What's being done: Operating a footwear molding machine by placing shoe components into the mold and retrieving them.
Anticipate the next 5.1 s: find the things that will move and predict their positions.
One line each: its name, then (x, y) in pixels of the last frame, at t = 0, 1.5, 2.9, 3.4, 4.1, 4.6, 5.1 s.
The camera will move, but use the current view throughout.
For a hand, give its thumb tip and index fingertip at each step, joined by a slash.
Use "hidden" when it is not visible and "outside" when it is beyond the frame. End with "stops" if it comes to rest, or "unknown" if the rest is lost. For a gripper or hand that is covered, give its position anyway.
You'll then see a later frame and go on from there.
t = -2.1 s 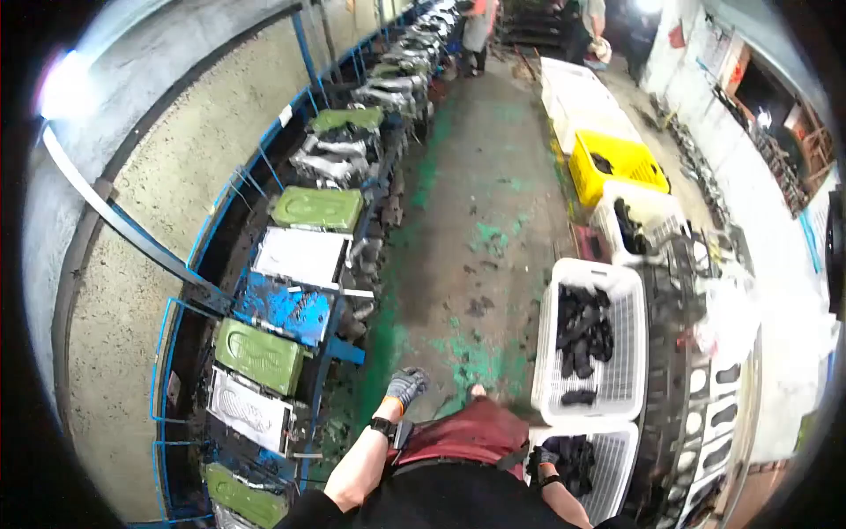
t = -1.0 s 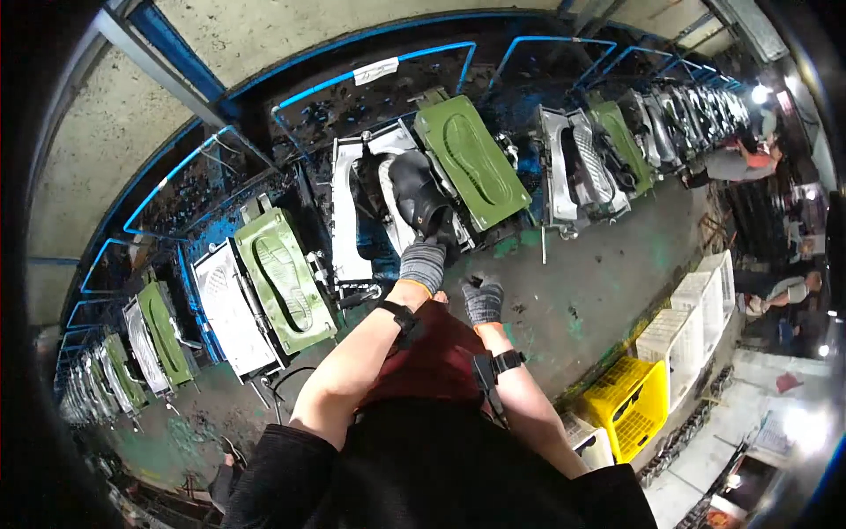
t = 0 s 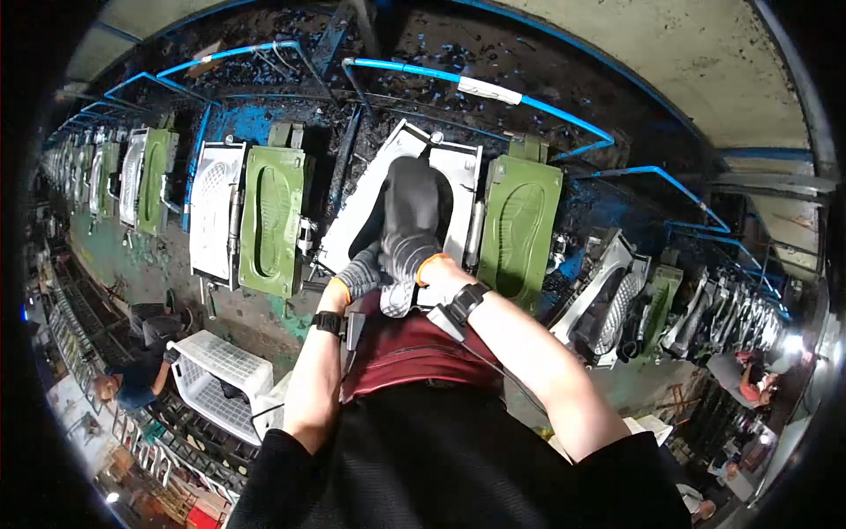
black shoe upper: (412, 205) (432, 239) (433, 236) (444, 235) stops
black shoe upper: (601, 307) (601, 307) (601, 307) (601, 307) (646, 324) (644, 323) (629, 279)
silver hinged mold frame: (360, 205) (360, 198) (406, 223) stops
textured silver shoe last: (619, 312) (619, 312) (619, 312) (619, 312) (619, 312) (618, 307) (586, 341)
left hand: (398, 272)/(398, 247) (343, 287)/(312, 229) (468, 236)/(455, 187) (373, 215)/(377, 198) (618, 367)/(633, 356) (620, 312)/(617, 284) (595, 344)/(586, 306)
right hand: (390, 254)/(400, 254) (409, 230)/(404, 222) (417, 336)/(414, 318) (430, 345)/(420, 314) (626, 374)/(633, 373) (636, 341)/(637, 350) (608, 306)/(608, 306)

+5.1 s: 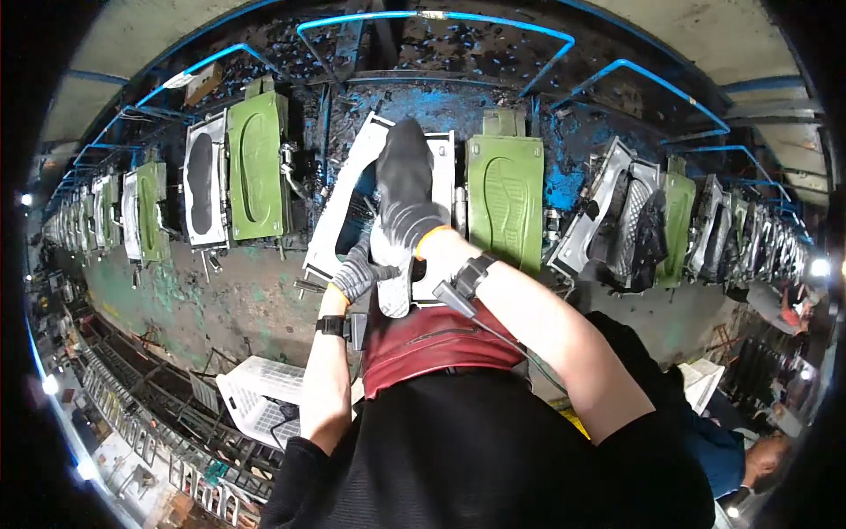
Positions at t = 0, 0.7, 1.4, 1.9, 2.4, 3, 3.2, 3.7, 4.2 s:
black shoe upper: (404, 172) (392, 241) (389, 223) (380, 221) (393, 230) (385, 222) (397, 221) (406, 223) (385, 229)
silver hinged mold frame: (338, 198) (338, 198) (338, 198) (338, 198) (338, 208) (357, 226) stops
left hand: (399, 273)/(380, 227) (375, 231)/(375, 224) (373, 219)/(363, 211) (364, 242)/(350, 228) (344, 282)/(334, 259) (408, 187)/(397, 162) (416, 210)/(409, 180) (446, 219)/(430, 178) (342, 223)/(341, 225)
right hand: (391, 217)/(399, 218) (391, 263)/(403, 258) (402, 242)/(414, 241) (352, 232)/(341, 220) (387, 213)/(379, 209) (385, 323)/(400, 268) (381, 319)/(400, 272) (412, 329)/(411, 318) (408, 343)/(395, 317)

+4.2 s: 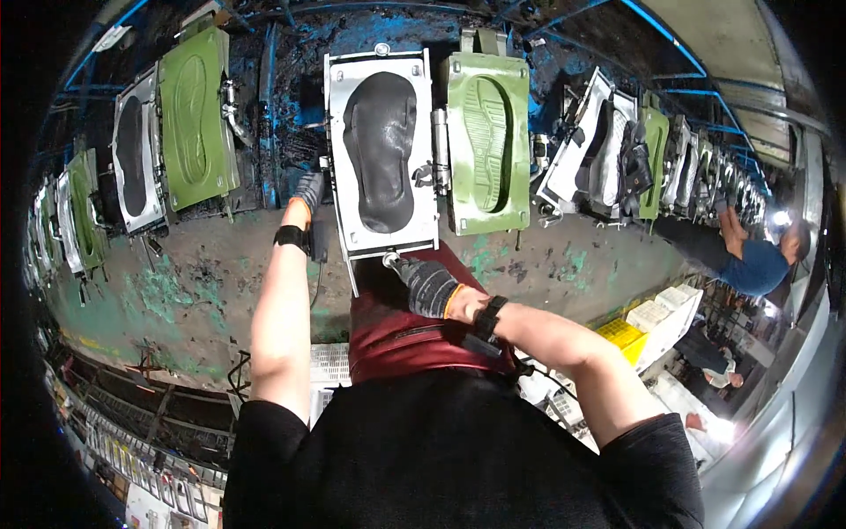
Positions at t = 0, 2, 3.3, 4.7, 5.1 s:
black shoe upper: (634, 167) (579, 196) (632, 168) (616, 160) (619, 158)
silver hinged mold frame: (571, 143) (571, 143) (565, 138) (638, 166) (638, 166)
left hand: (323, 160)/(321, 163) (548, 183)/(539, 167) (542, 228)/(542, 187) (635, 177)/(634, 142) (646, 163)/(636, 137)
right hand: (407, 290)/(391, 261) (607, 194)/(601, 188) (622, 171)/(616, 158) (602, 247)/(609, 213) (606, 252)/(618, 212)

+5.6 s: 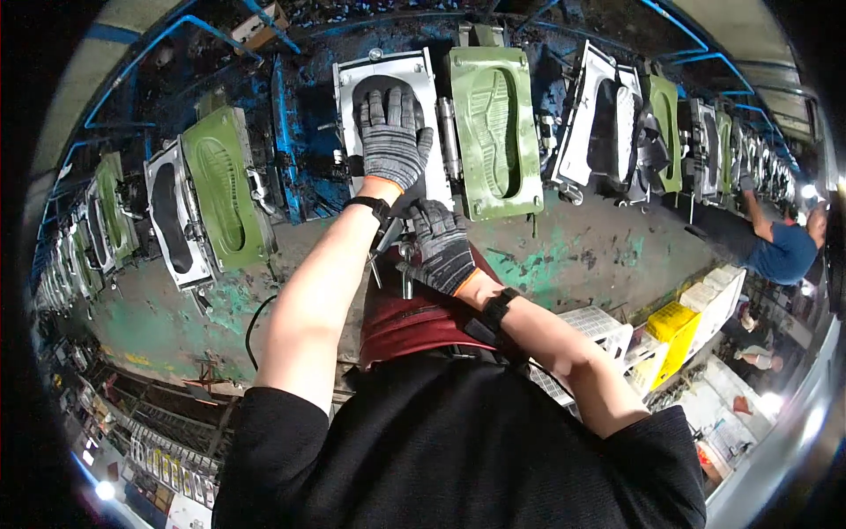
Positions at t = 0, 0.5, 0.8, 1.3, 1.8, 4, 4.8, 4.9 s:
black shoe upper: (390, 139) (402, 131) (404, 137) (411, 142) stops
black shoe upper: (648, 152) (648, 152) (648, 152) (648, 152) (648, 152) (603, 140) stops
silver hinged mold frame: (578, 116) (578, 116) (578, 116) (578, 116) (578, 116) (578, 116) (541, 118) (513, 126)
left hand: (427, 131)/(405, 91) (419, 115)/(395, 81) (435, 143)/(412, 95) (417, 115)/(391, 85) (338, 180)/(329, 176) (600, 117)/(585, 109) (562, 197)/(542, 152) (538, 205)/(514, 162)
right hand: (398, 266)/(412, 205) (391, 262)/(402, 201) (397, 285)/(410, 260) (423, 267)/(417, 253) (438, 267)/(419, 244) (621, 134)/(620, 134) (602, 141)/(589, 131) (613, 143)/(602, 136)

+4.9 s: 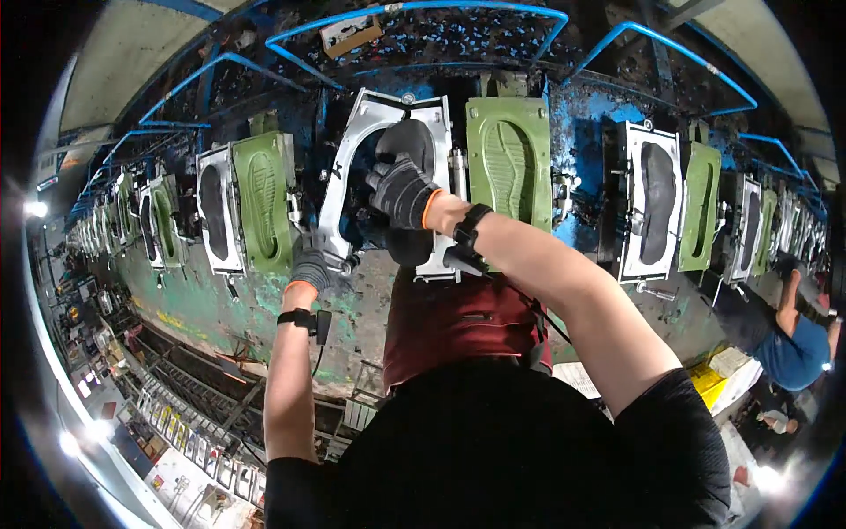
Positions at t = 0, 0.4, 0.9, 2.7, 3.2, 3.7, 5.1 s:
black shoe upper: (407, 189) (437, 185) (440, 177) (622, 167) (622, 167) (622, 167) hidden
silver hinged mold frame: (340, 179) (402, 192) (391, 179) (391, 179) (391, 179) (391, 179) hidden
left hand: (355, 252)/(338, 211) (415, 277)/(398, 242) (463, 165)/(450, 131) (434, 238)/(417, 216) (562, 260)/(555, 246) (704, 381)/(700, 371) (808, 330)/(811, 323)
right hand: (403, 201)/(396, 192) (420, 217)/(411, 181) (415, 295)/(430, 243) (469, 308)/(473, 289) (607, 382)/(601, 382) (626, 421)/(625, 417) (760, 395)/(758, 395)

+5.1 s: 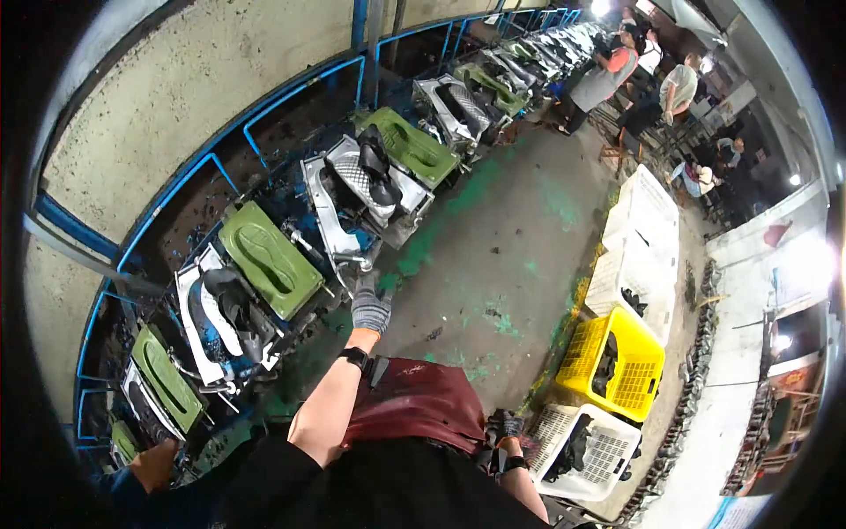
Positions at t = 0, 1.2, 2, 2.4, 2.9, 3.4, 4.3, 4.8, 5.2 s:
black shoe upper: (378, 169) (348, 120) (360, 197) (358, 164) (360, 183) (363, 171) (359, 161) (357, 164) (364, 154)
silver hinged mold frame: (326, 212) (326, 212) (326, 212) (326, 212) (326, 212) (326, 201) (349, 139) stops
left hand: (381, 288)/(371, 270) (370, 170)/(359, 174) (355, 208)/(338, 208) (337, 165)/(331, 171) (380, 207)/(366, 204) (385, 253)/(335, 242) (366, 146)/(341, 138) (378, 152)/(347, 144) (376, 150)/(345, 145)
right hand: (486, 427)/(484, 426) (366, 126)/(377, 131) (355, 179)/(362, 176) (372, 165)/(376, 163) (354, 185)/(348, 187) (363, 179)/(347, 180) (418, 225)/(394, 200) (418, 223)/(393, 194) (438, 242)/(415, 247)

